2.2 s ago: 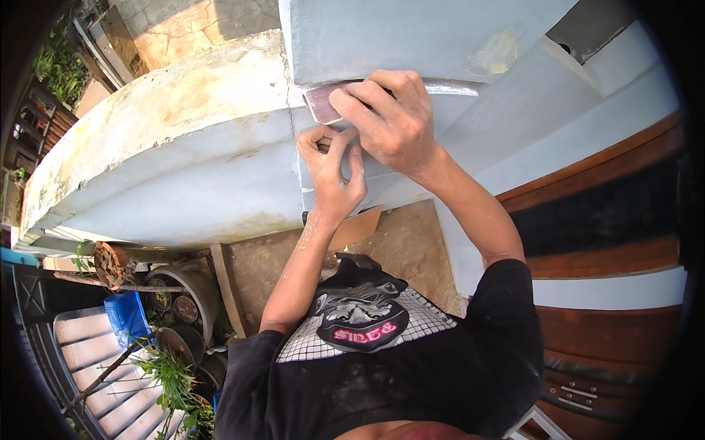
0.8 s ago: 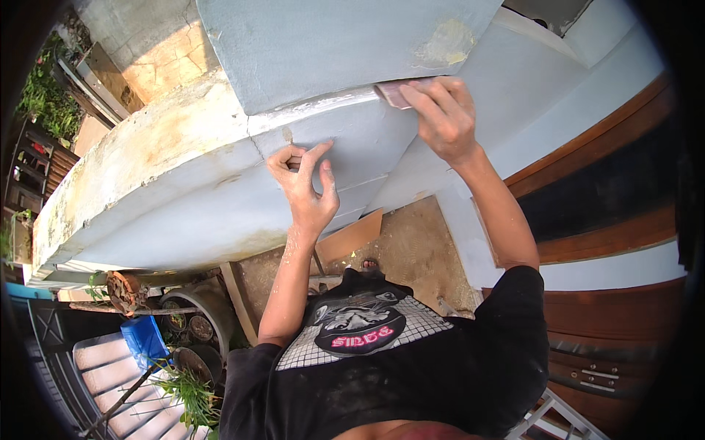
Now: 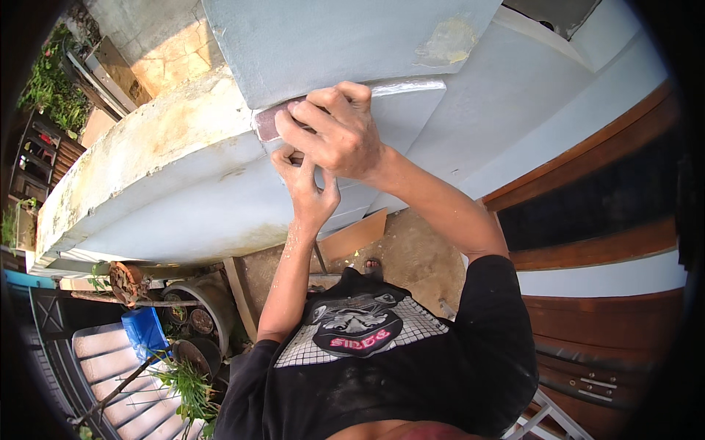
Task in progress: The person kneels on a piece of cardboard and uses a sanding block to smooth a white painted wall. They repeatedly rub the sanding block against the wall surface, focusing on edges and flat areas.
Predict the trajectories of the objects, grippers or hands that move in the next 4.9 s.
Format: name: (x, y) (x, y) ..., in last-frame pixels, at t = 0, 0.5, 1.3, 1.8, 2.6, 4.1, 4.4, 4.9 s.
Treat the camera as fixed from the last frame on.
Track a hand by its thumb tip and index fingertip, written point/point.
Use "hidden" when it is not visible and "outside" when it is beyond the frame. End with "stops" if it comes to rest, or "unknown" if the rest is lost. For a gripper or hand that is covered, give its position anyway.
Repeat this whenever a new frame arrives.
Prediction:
reddish-brown sandpaper: (274, 121) (318, 109) (267, 114) (334, 89) (258, 118) (482, 199) (478, 172) (294, 104)
left hand: (326, 163)/(333, 144) (325, 164)/(331, 144) (276, 183)/(261, 182) (257, 156)/(244, 147) (259, 166)/(246, 156) (270, 229)/(263, 221) (283, 248)/(281, 240) (263, 258)/(259, 250)
right hand: (290, 135)/(289, 127) (335, 115)/(326, 113) (288, 115)/(278, 115) (351, 92)/(344, 94) (295, 115)/(289, 122) (489, 194)/(502, 183) (468, 175)/(500, 160) (315, 103)/(296, 109)

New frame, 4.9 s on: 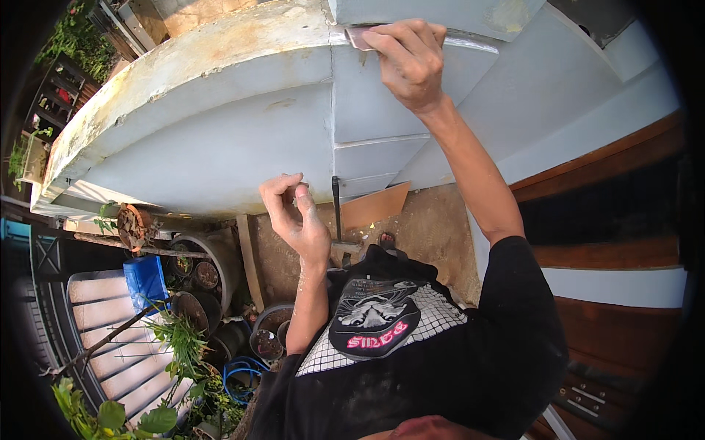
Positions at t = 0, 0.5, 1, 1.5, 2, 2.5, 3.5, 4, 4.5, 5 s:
reddish-brown sandpaper: (362, 36) (320, 39) (421, 34) (452, 40) (461, 39) (478, 45) (474, 127) (425, 172) (418, 194) (400, 202)
left hand: (303, 186)/(301, 176) (285, 179)/(285, 168) (286, 44)/(298, 23) (269, 54)/(278, 22) (269, 54)/(278, 24) (268, 53)/(276, 23) (394, 161)/(400, 149) (409, 184)/(400, 165) (400, 201)/(394, 178) (400, 207)/(379, 189)
right hand: (381, 41)/(366, 40) (355, 46)/(334, 47) (438, 43)/(422, 35) (454, 47)/(446, 41) (457, 45)/(452, 38) (476, 49)/(473, 44) (471, 125)/(473, 118) (429, 169)/(425, 154) (428, 184)/(426, 164) (410, 200)/(414, 193)

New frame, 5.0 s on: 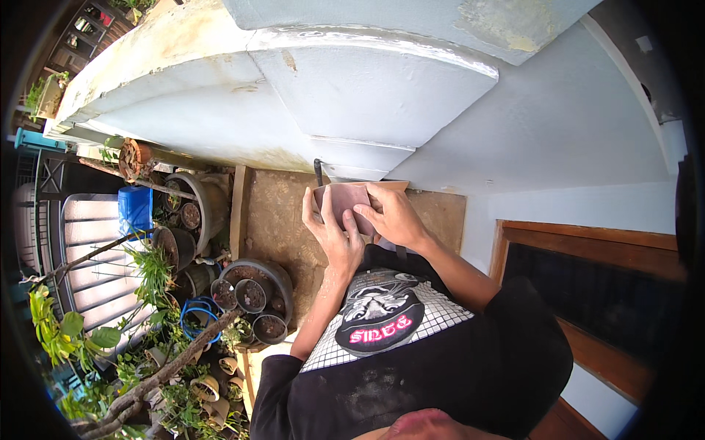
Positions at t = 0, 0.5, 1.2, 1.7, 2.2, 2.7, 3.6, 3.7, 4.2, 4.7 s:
reddish-brown sandpaper: (345, 207) (362, 162) (403, 78) (385, 94) (351, 81) (285, 41) (305, 63) (318, 68) (330, 79) (265, 60)
left hand: (345, 211)/(322, 188) (373, 181)/(357, 150) (431, 56)/(360, 50) (392, 67)/(329, 63) (376, 60)/(314, 62) (349, 34)/(283, 34) (342, 51)/(281, 47) (346, 55)/(292, 49) (341, 64)/(305, 53) (339, 49)/(289, 42)
right hand: (356, 208)/(365, 202) (374, 181)/(376, 169) (558, 45)/(580, 13) unknown

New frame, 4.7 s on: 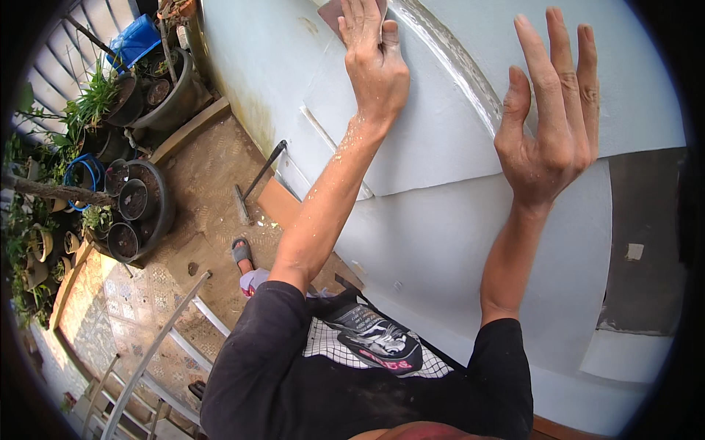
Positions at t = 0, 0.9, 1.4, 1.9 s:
reddish-brown sandpaper: (352, 15) (384, 43) (383, 84) (396, 43)
left hand: (405, 68)/(383, 22) (411, 85)/(399, 32) (403, 92)/(391, 42) (421, 92)/(412, 39)
right hand: (525, 69)/(523, 33) (532, 82)/(524, 44) (516, 81)/(507, 44) (513, 92)/(477, 54)

